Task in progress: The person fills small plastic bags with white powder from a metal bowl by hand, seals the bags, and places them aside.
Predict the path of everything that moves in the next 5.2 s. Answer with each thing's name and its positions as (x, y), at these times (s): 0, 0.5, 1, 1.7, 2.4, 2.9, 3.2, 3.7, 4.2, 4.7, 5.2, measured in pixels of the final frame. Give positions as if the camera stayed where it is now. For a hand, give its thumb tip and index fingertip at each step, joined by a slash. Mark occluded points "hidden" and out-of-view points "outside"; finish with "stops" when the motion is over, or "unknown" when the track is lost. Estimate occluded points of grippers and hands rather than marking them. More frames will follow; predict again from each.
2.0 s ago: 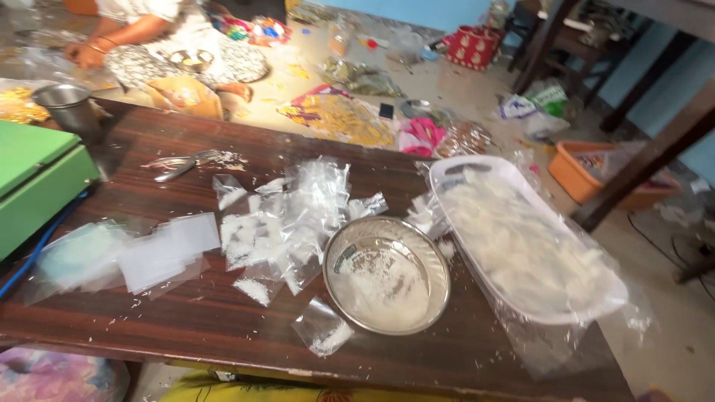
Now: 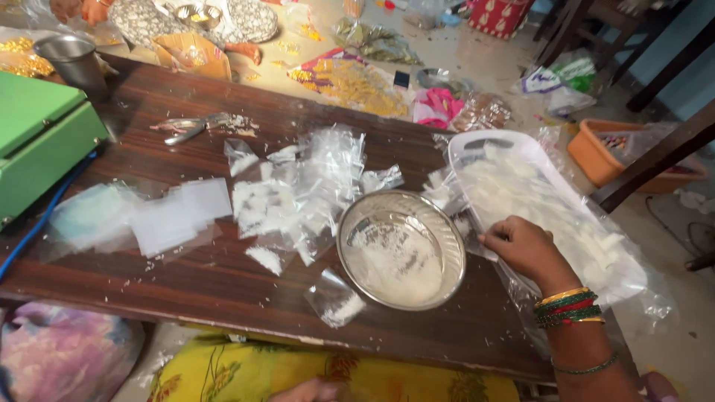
round metal bowl of white powder: (401, 250) (401, 250) (414, 272) stops
small clear plastic bag: hidden hidden hidden hidden hidden (320, 385) (353, 376) (390, 388) (383, 397) outside outside
right hand: (480, 238)/(489, 240) (484, 232)/(487, 205) (438, 346)/(436, 333) (389, 326)/(398, 323) (388, 323)/(396, 322) (506, 274)/(523, 263) (538, 284)/(549, 260) (407, 373)/(406, 374) (394, 395)/(409, 394) outside/(397, 398) outside

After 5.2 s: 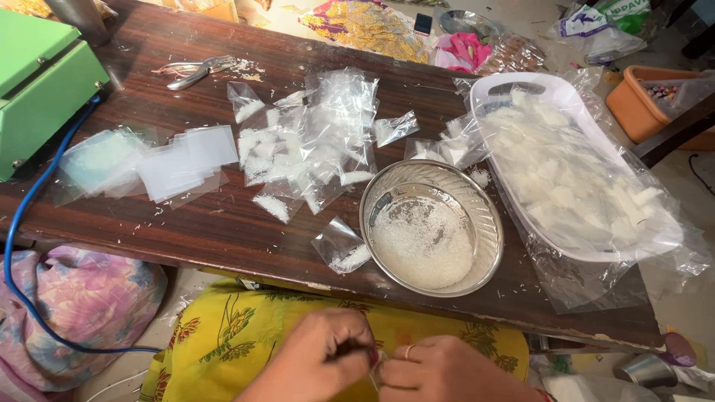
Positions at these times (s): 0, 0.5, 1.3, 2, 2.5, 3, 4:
small clear plastic bag: (377, 366) (372, 366) (365, 341) (426, 245) (451, 222) (433, 219) (290, 50)
left hand: (365, 361)/(359, 355) (377, 382)/(387, 332) (391, 357)/(393, 320) (435, 260)/(437, 229) (456, 240)/(446, 200) (433, 211)/(428, 202) (282, 37)/(271, 38)
right hand: (400, 401)/(406, 390) (405, 393)/(395, 381) (430, 283)/(429, 247) (481, 218)/(476, 202) (475, 220)/(460, 198) (494, 207)/(489, 190) (524, 259)/(530, 241)

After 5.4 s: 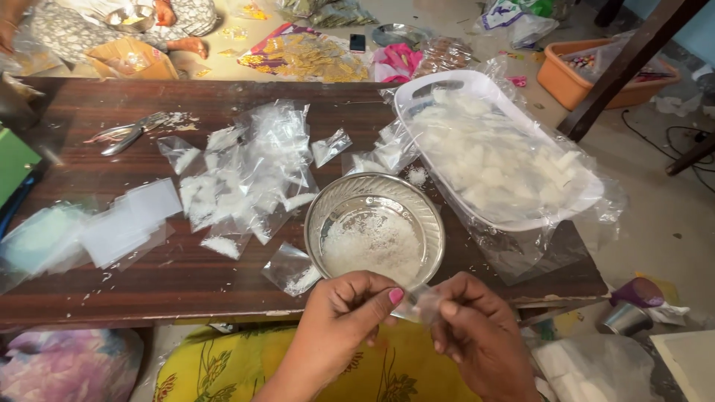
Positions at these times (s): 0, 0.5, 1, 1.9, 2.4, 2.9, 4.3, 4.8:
small clear plastic bag: (416, 304) (396, 311) (385, 356) (358, 347) (357, 318) (354, 310) (377, 248) (373, 247)
left hand: (395, 297)/(403, 297) (390, 319)/(383, 323) (377, 333)/(367, 334) (361, 363)/(379, 317) (359, 329)/(359, 302) (369, 309)/(358, 291) (369, 262)/(362, 231) (390, 261)/(366, 231)
right hand: (454, 303)/(442, 299) (419, 319)/(394, 301) (410, 384)/(407, 365) (397, 386)/(365, 354) (398, 359)/(366, 336) (369, 298)/(358, 278) (398, 246)/(385, 228) (401, 250)/(385, 239)

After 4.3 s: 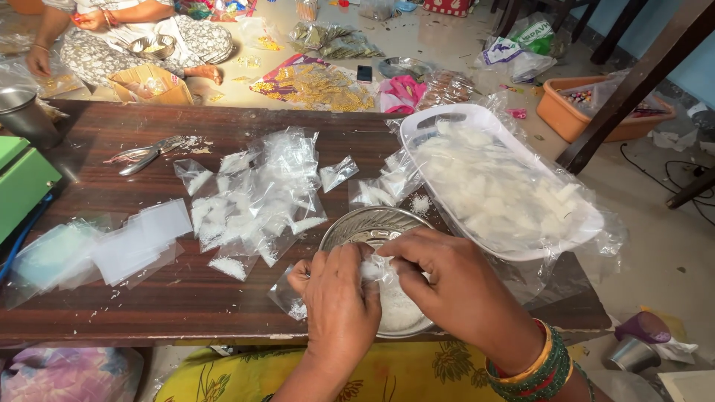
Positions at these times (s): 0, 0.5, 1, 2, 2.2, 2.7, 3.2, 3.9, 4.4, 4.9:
small clear plastic bag: (378, 271) (373, 270) (364, 271) (315, 145) (324, 147) stops
small clear plastic bag: hidden hidden hidden hidden hidden hidden hidden (458, 351) (435, 335) (416, 369)
left hand: (369, 284)/(363, 253) (391, 284)/(368, 254) (366, 279)/(362, 275) (309, 153)/(291, 126) (311, 156)/(303, 117) (306, 147)/(294, 120) (372, 311)/(369, 291) (427, 348)/(434, 341) (413, 344)/(397, 351) (410, 370)/(388, 372)
right hand: (399, 269)/(386, 251) (402, 274)/(386, 262) (400, 295)/(414, 283) (466, 261)/(457, 243) (448, 277)/(432, 249) (430, 271)/(430, 248) (448, 262)/(451, 251) (504, 344)/(497, 338) (465, 351)/(464, 328) (436, 394)/(407, 374)

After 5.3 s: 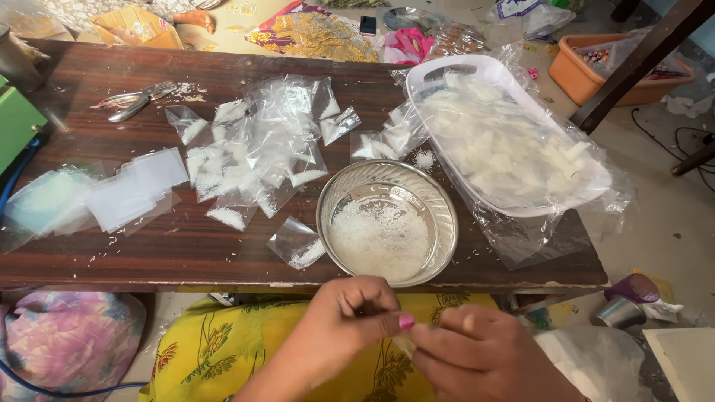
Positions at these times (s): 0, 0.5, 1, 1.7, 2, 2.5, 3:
small clear plastic bag: (404, 342) (384, 311) (364, 346) (353, 334) (348, 314) (355, 289) (353, 294)
left hand: (407, 322)/(392, 328) (398, 355)/(381, 323) (372, 360)/(384, 330) (385, 353)/(379, 321) (383, 338)/(381, 292) (395, 308)/(385, 256) (372, 312)/(368, 260)
right hand: (435, 362)/(422, 350) (412, 366)/(408, 346) (417, 389)/(383, 361) (372, 275)/(343, 251) (379, 259)/(370, 249) (408, 301)/(370, 287) (411, 313)/(367, 305)

